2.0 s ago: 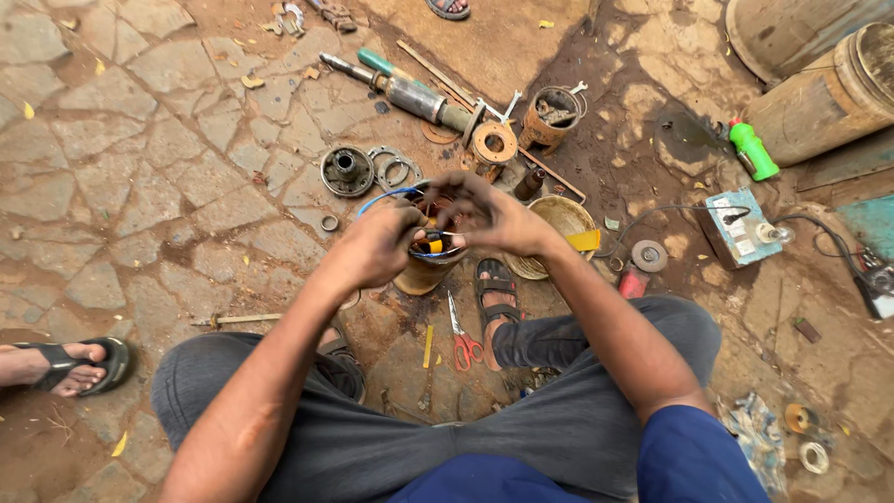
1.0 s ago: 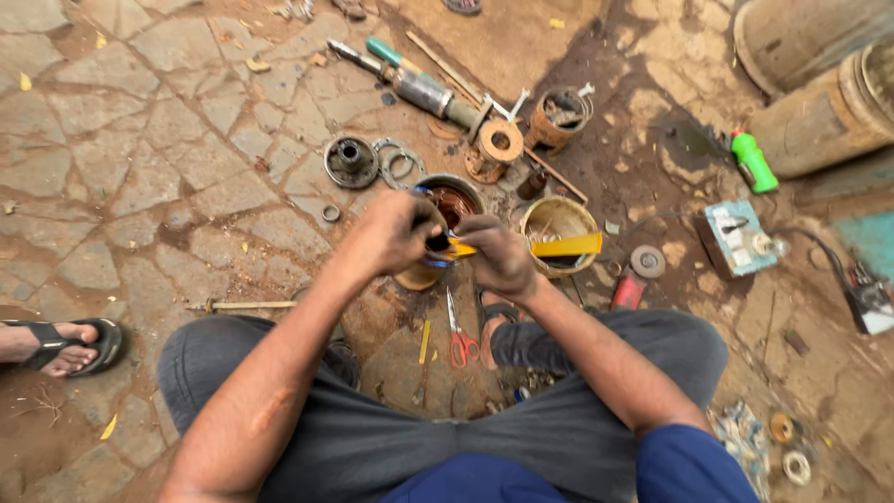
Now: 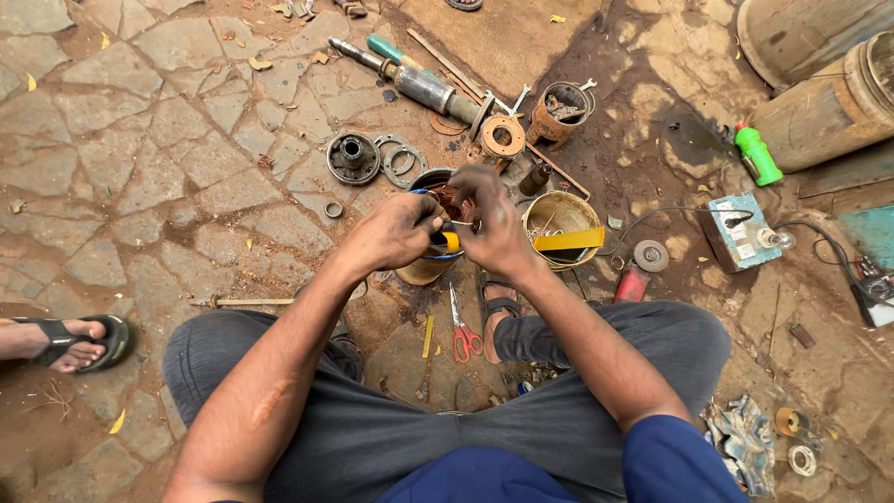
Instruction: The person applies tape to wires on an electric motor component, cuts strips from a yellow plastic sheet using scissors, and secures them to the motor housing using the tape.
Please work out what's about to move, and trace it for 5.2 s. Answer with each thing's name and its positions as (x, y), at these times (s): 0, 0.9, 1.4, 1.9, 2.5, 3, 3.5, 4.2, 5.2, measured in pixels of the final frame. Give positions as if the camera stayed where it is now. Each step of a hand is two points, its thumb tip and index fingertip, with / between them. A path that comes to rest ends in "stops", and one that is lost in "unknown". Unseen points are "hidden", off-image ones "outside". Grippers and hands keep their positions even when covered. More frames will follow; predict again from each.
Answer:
yellow tape roll: (450, 242) (485, 210) (447, 237) (459, 249) (489, 295) (483, 314) (482, 310) (476, 307) (496, 316)
blue, red and yellow motor wires: (440, 238) (447, 237) (445, 243) (446, 258) (448, 275) stops
left hand: (441, 224)/(440, 224) (425, 229)/(438, 220) (438, 228)/(439, 226) (442, 237)/(448, 234) (473, 306)/(479, 305) (489, 330)/(478, 325) (477, 316)/(471, 309) (475, 315)/(471, 305) (448, 277)/(428, 252)
right hand: (462, 218)/(460, 187) (460, 201)/(466, 195) (455, 223)/(453, 198) (469, 240)/(455, 234) (498, 286)/(493, 276) (484, 314)/(482, 298) (493, 299)/(497, 286) (486, 315)/(480, 298) (507, 299)/(497, 298)

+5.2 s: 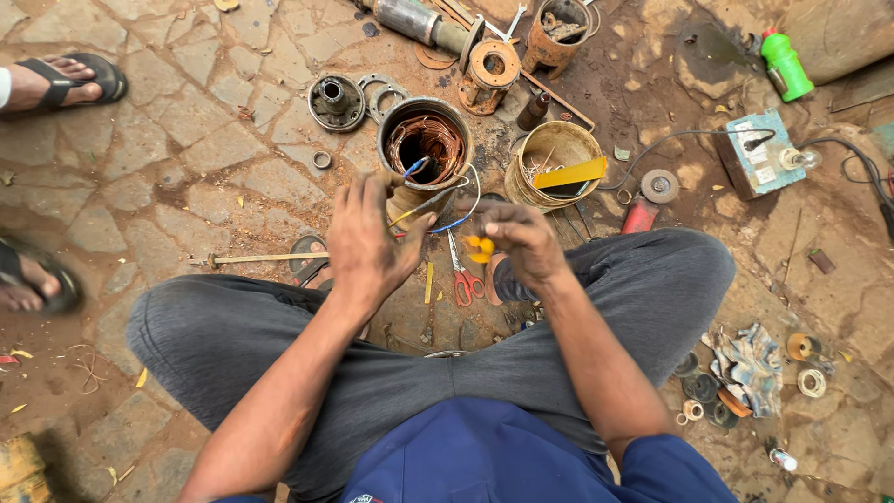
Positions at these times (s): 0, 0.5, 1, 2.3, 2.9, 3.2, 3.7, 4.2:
yellow tape roll: (481, 249) (494, 155) (447, 172) (485, 190) (442, 191) (440, 207) (464, 179) (431, 192)
blue, red and yellow motor wires: (426, 210) (432, 160) (434, 131) (430, 147) (435, 154) (434, 156) (426, 147) (434, 156)
left hand: (424, 210)/(398, 183) (398, 187)/(410, 161) (417, 142)/(423, 130) (414, 156)/(419, 152) (423, 160)/(429, 146) (419, 163)/(426, 157) (416, 159)/(416, 154) (420, 161)/(425, 148)
right hand: (492, 230)/(481, 231) (531, 131)/(517, 127) (454, 152)/(454, 148) (467, 186)/(478, 155) (452, 180)/(440, 170) (443, 182)/(435, 178) (474, 147)/(466, 139) (441, 181)/(438, 179)

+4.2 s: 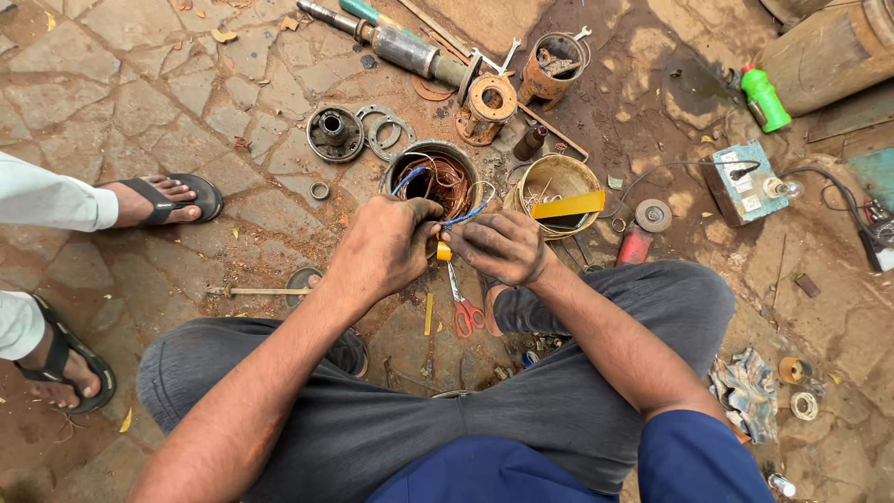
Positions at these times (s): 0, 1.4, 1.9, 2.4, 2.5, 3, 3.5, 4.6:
yellow tape roll: (444, 251) (495, 164) (438, 255) (439, 196) (450, 209) (494, 176) (456, 264) (446, 217)
left hand: (434, 224)/(439, 211) (439, 230)/(445, 221) (441, 234)/(440, 225) (434, 234)/(446, 214) (432, 244)/(443, 219) (441, 240)/(449, 232) (445, 237)/(446, 231) (428, 240)/(425, 231)
right hand: (454, 240)/(451, 240) (462, 197)/(470, 175) (446, 237)/(454, 209) (452, 216)/(448, 184) (474, 234)/(462, 166) (464, 200)/(479, 174) (461, 248)/(467, 227) (459, 253)/(457, 197)

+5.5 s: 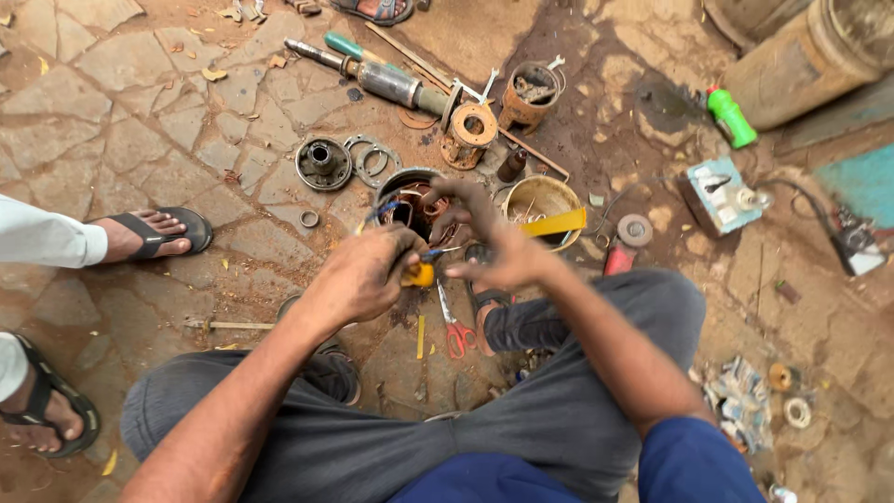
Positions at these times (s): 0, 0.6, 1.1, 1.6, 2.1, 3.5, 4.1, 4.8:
yellow tape roll: (420, 275) (422, 215) (440, 197) (492, 246) (438, 280) (452, 270) (472, 276) (460, 270)
blue, red and yellow motor wires: (429, 254) (434, 243) (440, 244) (432, 242) (431, 244) (416, 231) (400, 235) (400, 235)
left hand: (415, 257)/(419, 247) (413, 254)/(422, 228) (426, 259)/(430, 243) (412, 251)/(421, 244) (415, 251)/(425, 245) (431, 253)/(438, 243) (464, 286)/(457, 280) (457, 287)/(441, 282)
right hand: (445, 249)/(434, 194) (444, 239)/(434, 198) (433, 212)/(430, 205) (460, 244)/(456, 224) (446, 256)/(450, 232) (458, 252)/(444, 244) (485, 266)/(475, 251) (485, 263)/(483, 254)

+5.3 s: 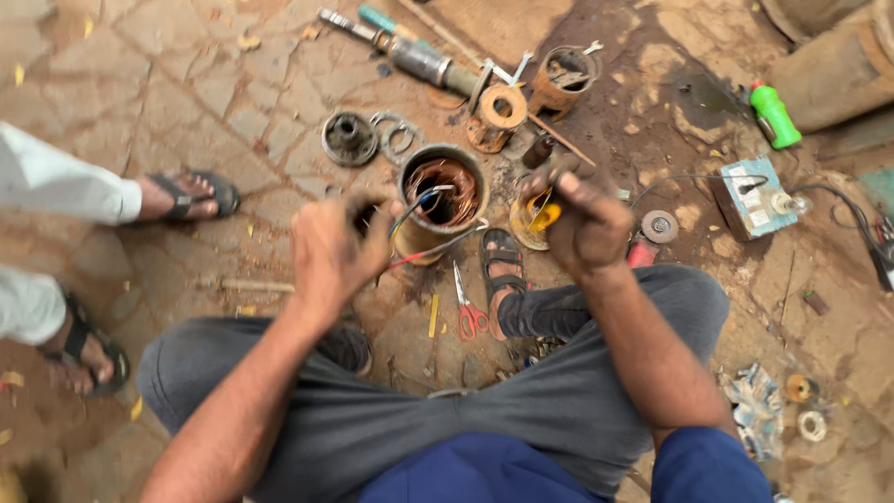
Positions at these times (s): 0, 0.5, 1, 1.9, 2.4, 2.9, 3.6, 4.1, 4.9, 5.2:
yellow tape roll: (545, 215) (457, 232) (466, 227) (430, 247) (421, 230) (422, 241) (419, 243) (404, 187) (415, 177) (425, 224)
blue, red and yellow motor wires: (408, 231) (413, 239) (417, 213) (416, 220) (420, 216) (412, 222) (416, 208) (417, 207) stops
left hand: (395, 205)/(386, 197) (414, 247)/(415, 244) (408, 227)/(418, 220) (405, 234)/(409, 223) (405, 230)/(411, 225) (407, 227)/(413, 220) (405, 215)/(402, 219) (398, 216)/(403, 199) (398, 215)/(415, 190) (411, 208)/(410, 207)
right hand: (570, 184)/(553, 177) (456, 230)/(448, 218) (461, 212)/(450, 209) (423, 226)/(424, 225) (462, 190)/(456, 186) (421, 224)/(402, 206) (434, 197)/(402, 153) (419, 201)/(426, 201) (421, 197)/(424, 183) (432, 204)/(419, 171)

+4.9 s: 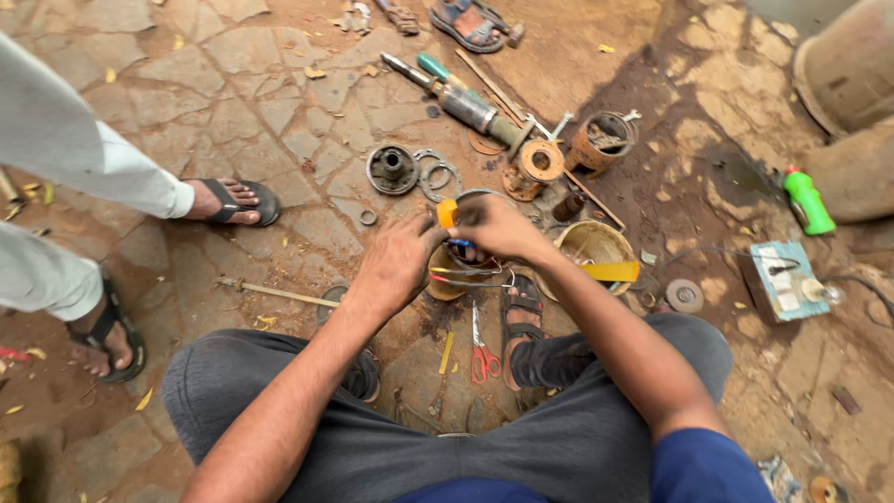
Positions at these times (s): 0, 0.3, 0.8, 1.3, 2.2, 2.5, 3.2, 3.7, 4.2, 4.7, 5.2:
yellow tape roll: (447, 214) (452, 260) (452, 230) (476, 217) (446, 225) (449, 259) (446, 267) (443, 240) (466, 216) (447, 261) (445, 232)
blue, red and yellow motor wires: (454, 243) (453, 240) (457, 250) (448, 256) (455, 249) (448, 243) (447, 246) (456, 251) (452, 256) (435, 253) (447, 262)
left hand: (428, 248)/(447, 227) (441, 243)/(439, 242) (443, 246)/(454, 232) (442, 246)/(443, 241) (431, 253)/(447, 232) (437, 241)/(431, 243) (438, 245)/(436, 241) (434, 237)/(452, 220) (425, 247)/(439, 234) (434, 242)/(430, 245) (428, 252)/(442, 237)
right hand: (450, 234)/(454, 220) (461, 242)/(454, 210) (449, 220)/(454, 219) (487, 219)/(480, 207) (453, 238)/(448, 238) (438, 241)/(448, 204) (450, 245)/(450, 197) (444, 224)/(447, 221) (456, 216)/(454, 204) (439, 249)/(443, 225) (438, 240)/(435, 244)

